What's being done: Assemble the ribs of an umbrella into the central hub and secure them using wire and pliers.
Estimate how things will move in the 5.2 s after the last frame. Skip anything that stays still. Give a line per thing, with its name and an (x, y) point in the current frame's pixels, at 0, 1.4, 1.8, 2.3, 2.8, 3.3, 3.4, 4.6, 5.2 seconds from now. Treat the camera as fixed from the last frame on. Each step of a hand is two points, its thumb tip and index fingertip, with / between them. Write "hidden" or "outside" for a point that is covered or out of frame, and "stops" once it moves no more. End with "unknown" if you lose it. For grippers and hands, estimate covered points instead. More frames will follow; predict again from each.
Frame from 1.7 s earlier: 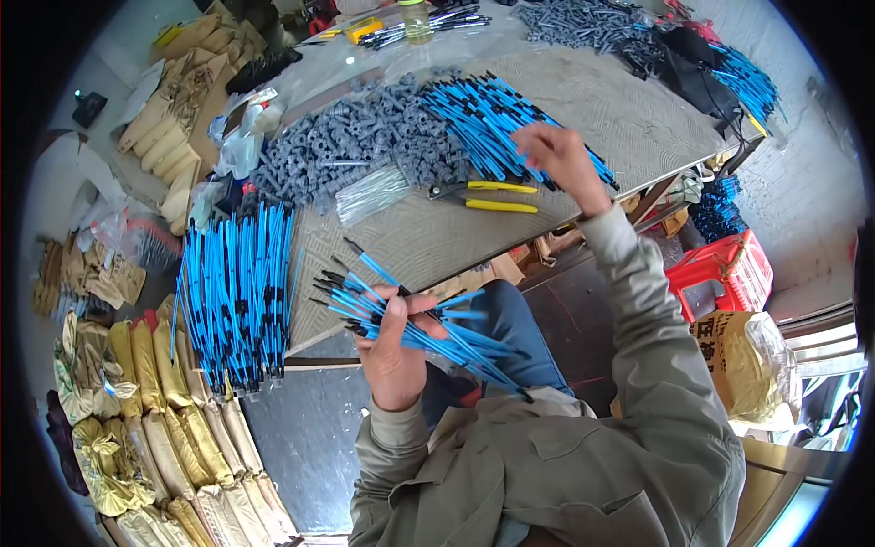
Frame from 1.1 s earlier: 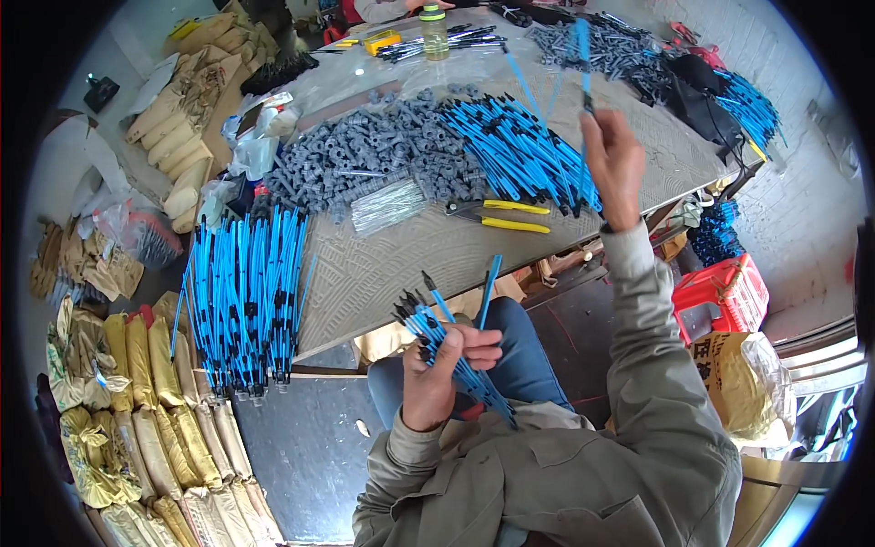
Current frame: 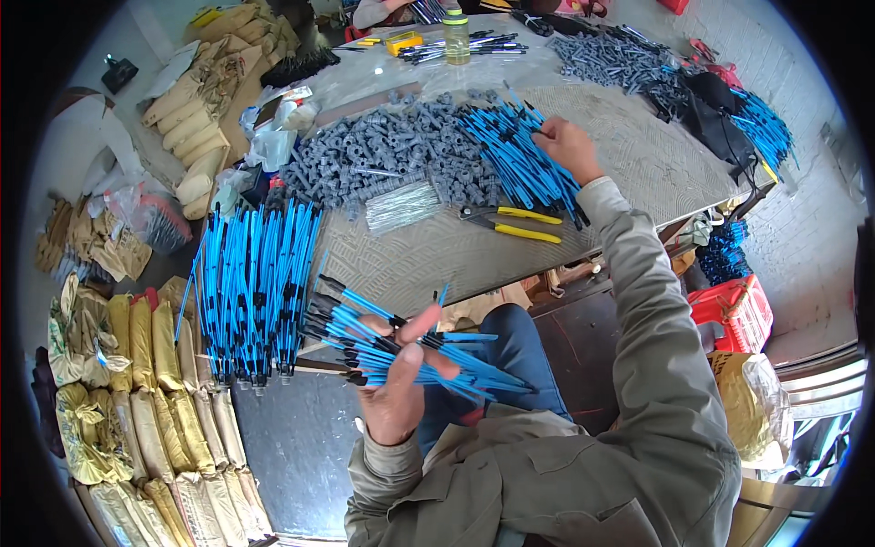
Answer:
bundle of blue umbrella ribs: (407, 353) (417, 354) (446, 361) (468, 365) (420, 403) (453, 376) (457, 377) (427, 356) (440, 380)
blue umbrella rib with black tips: (530, 120) (443, 308) hidden hidden hidden hidden hidden hidden hidden
blue umbrella rib with black tips: hidden hidden hidden hidden hidden (585, 111) (580, 114) (425, 305) hidden
left hand: (399, 346)/(391, 321) (432, 347)/(428, 313) (483, 365)/(481, 343) (498, 372)/(497, 356) (428, 440)/(433, 403) (468, 378)/(466, 354) (470, 377)/(468, 352) (421, 333)/(425, 322) (468, 415)/(472, 383)
right hand: (537, 135)/(546, 134) (478, 345)/(480, 332) (484, 354)/(478, 329) (469, 364)/(469, 351) (581, 145)/(575, 140) (599, 123)/(602, 121) (602, 125)/(606, 122) (496, 328)/(491, 315) (492, 342)/(439, 342)

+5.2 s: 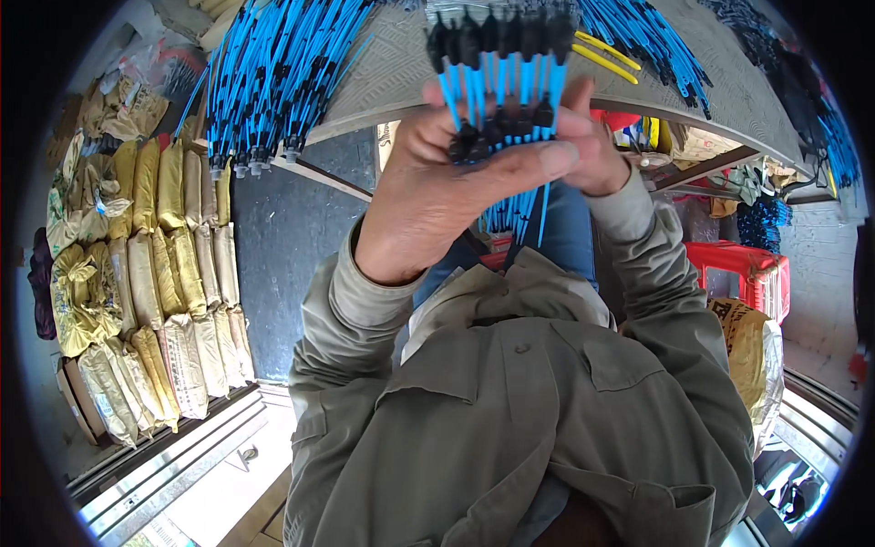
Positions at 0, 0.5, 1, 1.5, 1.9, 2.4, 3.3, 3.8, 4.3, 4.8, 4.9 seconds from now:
bundle of blue umbrella ribs: (503, 123) (478, 124) (388, 193) (457, 114) (458, 83) (457, 75) (459, 73) (457, 72) (452, 74) stops
left hand: (548, 147)/(559, 112) (537, 18)/(544, 17) (300, 218)/(330, 150) (492, 151)/(499, 126) (490, 107)/(495, 90) (481, 94)/(488, 79) (482, 99)/(478, 77) (481, 100)/(474, 75) (479, 108)/(465, 84) (481, 110)/(474, 87) (479, 110)/(472, 88)
right hand: (572, 108)/(502, 100) (540, 174)/(433, 193) (535, 135)/(441, 151) outside/(473, 16) (468, 6)/(474, 8) outside (540, 71)/(522, 46) (538, 74)/(512, 43) (517, 67)/(502, 42) (505, 62)/(499, 40) (506, 64)/(500, 39)

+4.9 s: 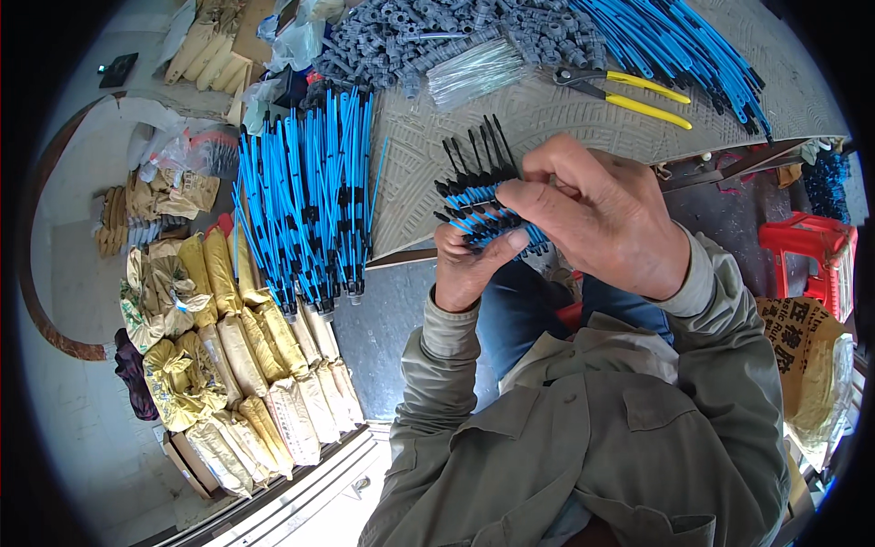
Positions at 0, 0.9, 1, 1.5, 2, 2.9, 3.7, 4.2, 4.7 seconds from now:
bundle of blue umbrella ribs: (481, 205) (484, 205) (482, 205) (483, 206) (475, 208) (475, 232) (474, 229) (494, 205) (484, 200)
thin metal wire: hidden hidden hidden hidden hidden hidden hidden (501, 207) (463, 203)
left hand: (520, 237)/(506, 210) (520, 243)/(511, 214) (519, 243)/(511, 214) (515, 239)/(510, 214) (509, 242)/(498, 219) (512, 262)/(491, 209) (522, 257)/(513, 226) (535, 239)/(530, 208) (532, 228)/(534, 202)
right hand: (533, 210)/(517, 191) (544, 217)/(517, 198) (537, 215)/(511, 197) (546, 200)/(519, 192) (527, 213)/(505, 195) (494, 220)/(452, 207) (493, 222)/(473, 209) (546, 208)/(536, 182) (479, 64)/(478, 59)

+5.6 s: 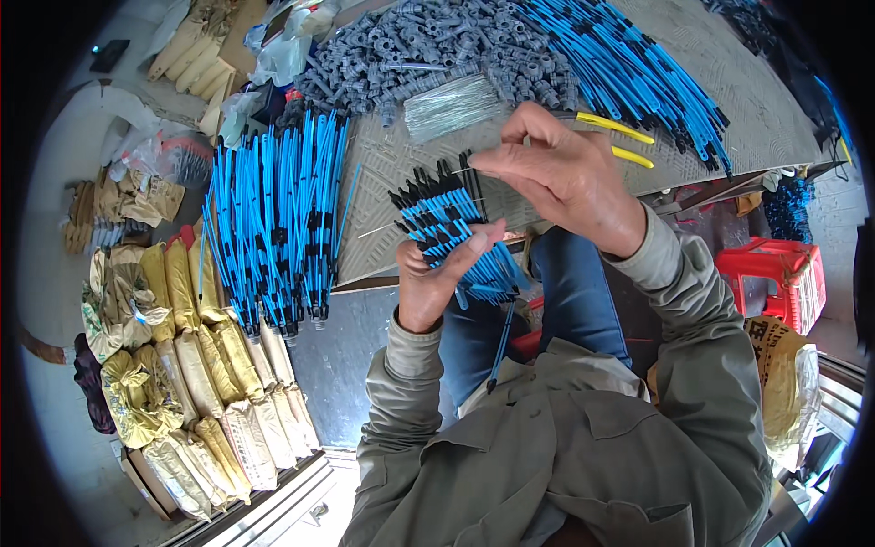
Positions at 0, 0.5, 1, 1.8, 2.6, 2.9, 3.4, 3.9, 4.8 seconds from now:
thin metal wire: (407, 219) (400, 229) (411, 233) (434, 237) (437, 236) (432, 238) (431, 241) (429, 240) (428, 251)
left hand: (482, 240)/(490, 231) (479, 245)/(484, 233) (482, 254)/(487, 236) (484, 262)/(490, 239) (487, 261)/(496, 245) (485, 262)/(494, 242) (483, 263)/(488, 242) (483, 261)/(485, 237) (489, 268)/(492, 245)
right hand: (507, 172)/(490, 161) (501, 172)/(482, 162) (507, 176)/(492, 167) (510, 184)/(507, 177) (488, 201)/(479, 196) (476, 209)/(457, 200) (465, 208)/(450, 190) (453, 215)/(441, 202) (445, 206)/(429, 189)

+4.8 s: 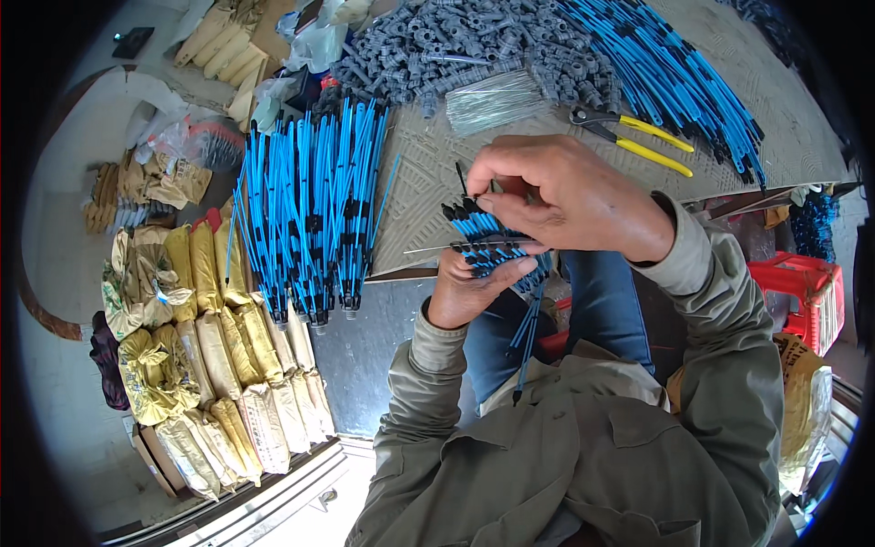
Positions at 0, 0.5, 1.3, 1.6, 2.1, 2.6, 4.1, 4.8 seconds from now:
bundle of blue umbrella ribs: (489, 241) (492, 254) (484, 247) (494, 252) (505, 224) (528, 228) (508, 245) (506, 243)
thin metal wire: (470, 246) (472, 259) (463, 257) (469, 251) (489, 234) (527, 235) (493, 261) (488, 261)
thin metal wire: hidden hidden hidden hidden (511, 197) (536, 187) (483, 228) (474, 233)
left hand: (529, 267)/(535, 244) (522, 278)/(532, 261) (523, 275)/(524, 252) (529, 273)/(531, 253) (537, 262)/(542, 239) (550, 268)/(552, 248) (489, 302)/(492, 259) (445, 316)/(427, 257)
right hand: (494, 202)/(477, 184) (484, 239)/(473, 218) (476, 221)/(459, 202) (469, 223)/(460, 206) (554, 200)/(553, 191) (541, 233)/(510, 183) (502, 231)/(472, 208) (493, 220)/(476, 189)

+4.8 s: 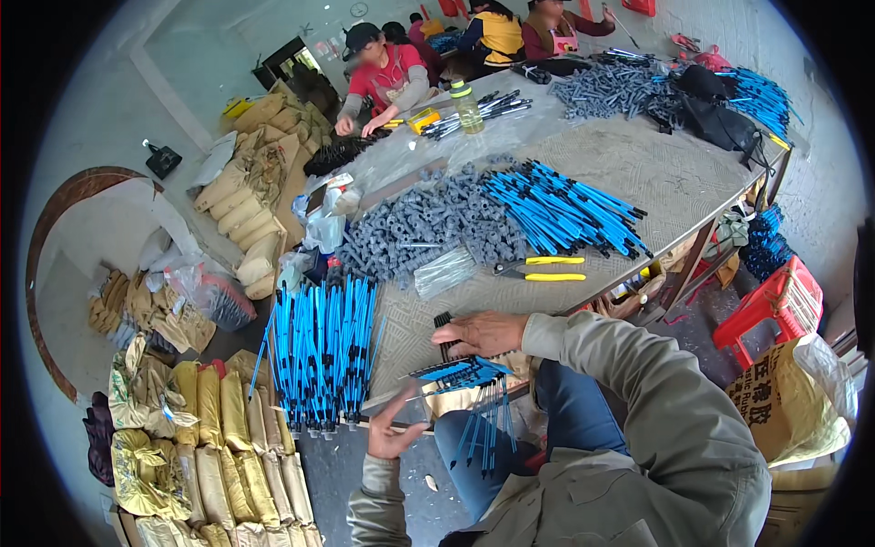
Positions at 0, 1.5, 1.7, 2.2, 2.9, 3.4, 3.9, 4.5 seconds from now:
thin metal wire: (454, 387) (469, 393) (470, 395) (469, 394) (468, 392) (468, 408) (472, 406) (478, 408)
thin metal wire: (440, 368) (461, 377) (463, 378) (462, 377) (460, 375) (458, 389) (464, 386) (478, 383)
left hand: (426, 429)/(409, 388) (467, 402)/(468, 346) (466, 398)/(465, 345) unknown
right hand: (452, 356)/(438, 338) (416, 448)/(383, 434) (431, 306)/(397, 299) (449, 266)/(449, 264) (486, 304)/(473, 305) (491, 299)/(481, 300) (492, 297)/(478, 297) (476, 303)/(467, 303)

